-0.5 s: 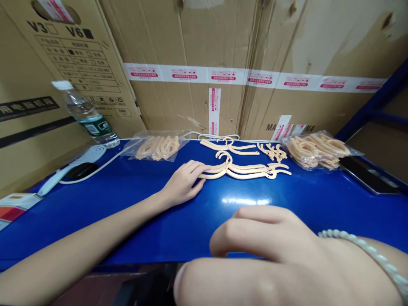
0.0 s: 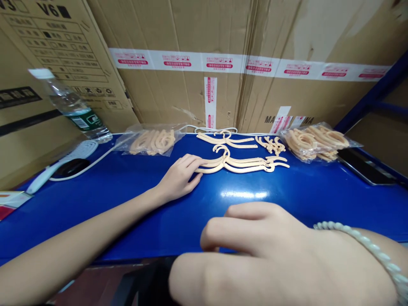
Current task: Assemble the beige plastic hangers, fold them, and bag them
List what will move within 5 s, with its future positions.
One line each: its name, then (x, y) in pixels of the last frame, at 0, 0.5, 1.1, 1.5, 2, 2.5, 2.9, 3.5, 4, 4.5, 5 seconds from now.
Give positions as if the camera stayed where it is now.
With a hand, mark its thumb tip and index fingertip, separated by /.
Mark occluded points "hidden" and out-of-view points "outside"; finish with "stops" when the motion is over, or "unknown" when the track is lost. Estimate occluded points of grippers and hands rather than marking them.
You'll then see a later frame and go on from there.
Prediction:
beige plastic hanger: (225, 141) (225, 141) (225, 141) (225, 140) (239, 126) (226, 149) (226, 152) (223, 150) (218, 146) (218, 147) (219, 149)
beige hooked hanger end piece: hidden hidden hidden hidden hidden hidden hidden hidden (261, 146) (269, 138) (272, 148)
left hand: (200, 173)/(210, 164) (200, 172)/(209, 165) (201, 172)/(208, 165) (201, 172)/(209, 164) (198, 166)/(204, 156) (201, 166)/(208, 157) (200, 165)/(206, 162) (200, 163)/(206, 161) (197, 161)/(203, 159) stops

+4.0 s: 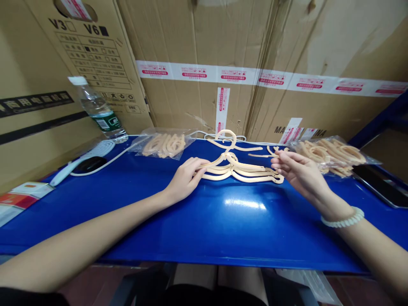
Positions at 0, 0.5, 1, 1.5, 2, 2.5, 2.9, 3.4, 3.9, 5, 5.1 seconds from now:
beige plastic hanger: (228, 154) (228, 156) (229, 157) (231, 163) (231, 162) (230, 159) (228, 156) (232, 169) (234, 178) stops
beige hooked hanger end piece: (270, 156) (278, 150) (281, 160) (282, 160) (279, 158) (280, 157) (285, 155) (287, 172) (286, 184) stops
left hand: (206, 167)/(212, 166) (206, 168)/(211, 166) (206, 168)/(211, 167) (206, 169)/(212, 168) (206, 169)/(212, 168) (207, 170)/(214, 169) (208, 172)/(211, 167) (210, 175)/(211, 174) (209, 182)/(209, 184) (207, 177)/(208, 178) (207, 177)/(209, 178)
right hand: (279, 154)/(278, 155) (274, 158)/(275, 158) (267, 164)/(267, 168) (267, 168)/(272, 170) (267, 169)/(270, 171) (266, 167)/(269, 168) (272, 160)/(273, 157) (292, 170)/(290, 169) (286, 183)/(290, 183) (282, 180)/(292, 180) (281, 178)/(291, 179)

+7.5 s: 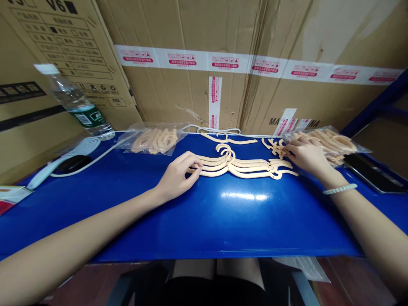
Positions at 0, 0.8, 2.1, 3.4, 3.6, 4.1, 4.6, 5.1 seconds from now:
beige plastic hanger: (227, 139) (227, 139) (230, 142) (229, 155) (228, 155) (230, 157) (229, 148) (227, 146)
beige hooked hanger end piece: hidden hidden (288, 143) (282, 149) (283, 148) (281, 148) (286, 146) (295, 142)
left hand: (199, 167)/(202, 169) (206, 146)/(211, 144) (215, 153)/(212, 152) (204, 164)/(215, 160) (204, 164)/(215, 160) (205, 164)/(216, 161) (207, 164)/(217, 156) (206, 160)/(208, 160)
right hand: (286, 151)/(284, 152) (285, 151)/(280, 153) (295, 132)/(294, 132) (268, 154)/(271, 157) (267, 154)/(271, 157) (265, 157)/(273, 159) (269, 152)/(275, 152) (294, 140)/(292, 137)

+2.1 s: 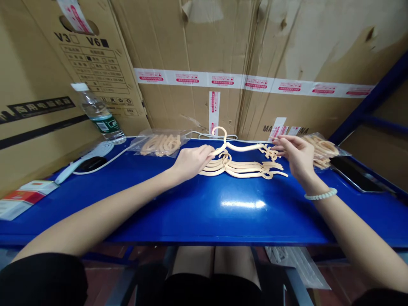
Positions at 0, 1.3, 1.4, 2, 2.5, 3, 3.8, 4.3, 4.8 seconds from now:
beige plastic hanger: (225, 145) (224, 156) (223, 157) (225, 158) (224, 150) (222, 149) (225, 173) stops
beige hooked hanger end piece: (275, 147) (271, 152) (271, 152) (270, 152) (274, 150) (281, 146) (273, 178) stops
left hand: (212, 155)/(210, 154) (203, 164)/(212, 161) (203, 164)/(213, 161) (204, 165)/(213, 162) (205, 164)/(214, 158) (204, 161)/(207, 161) (204, 173)/(202, 176) (213, 177)/(217, 177) (214, 178)/(218, 179)
right hand: (278, 137)/(278, 137) (257, 155)/(261, 159) (256, 156)/(261, 158) (255, 159)/(262, 160) (257, 154)/(263, 155) (278, 144)/(277, 142) (271, 176)/(273, 175) (280, 151)/(281, 154) (260, 153)/(267, 152)

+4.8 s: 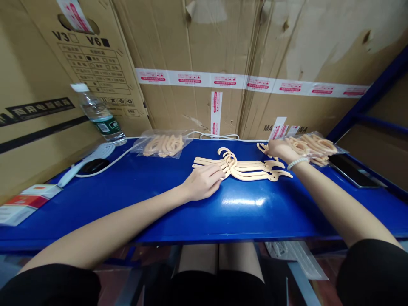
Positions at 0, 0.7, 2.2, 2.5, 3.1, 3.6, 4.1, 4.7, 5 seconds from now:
beige plastic hanger: (231, 169) (231, 169) (235, 157) (235, 157) (235, 157) (235, 157) (235, 157) hidden hidden
beige plastic hanger: (231, 173) (231, 172) (236, 158) stops
beige hooked hanger end piece: (278, 174) (278, 173) (277, 163) stops
beige hooked hanger end piece: hidden hidden hidden hidden hidden (254, 145) (253, 145) (218, 161) (203, 151)
pile of beige hanger end pieces: (266, 149) (259, 143) stops
left hand: (220, 178)/(224, 178) (217, 175)/(222, 169) (235, 195)/(243, 187) (235, 195)/(243, 185) (234, 194)/(239, 185) (232, 191)/(237, 187) (231, 190)/(237, 186) (231, 169)/(224, 171) (213, 152)/(210, 159)
right hand: (262, 152)/(268, 151) (265, 142)/(258, 135) unknown

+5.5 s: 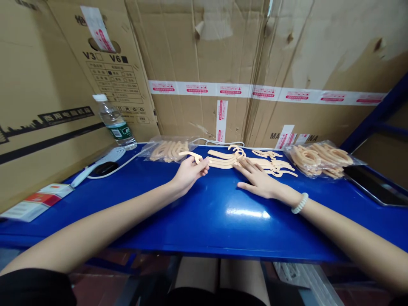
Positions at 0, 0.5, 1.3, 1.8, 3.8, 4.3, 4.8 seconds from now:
beige plastic hanger: (236, 162) (234, 156) (235, 160) (235, 161) (237, 172) (239, 173) (241, 174)
beige hooked hanger end piece: (282, 173) (282, 169) hidden hidden (291, 187) (293, 188) hidden
beige hooked hanger end piece: (194, 156) (194, 158) (199, 161) (199, 161) (191, 181) stops
right hand: (237, 184)/(234, 164) (250, 170)/(252, 171) (255, 168)/(253, 169) (254, 170)/(252, 169) (250, 182)/(245, 182) (250, 183)/(245, 182) (253, 184)/(250, 183)

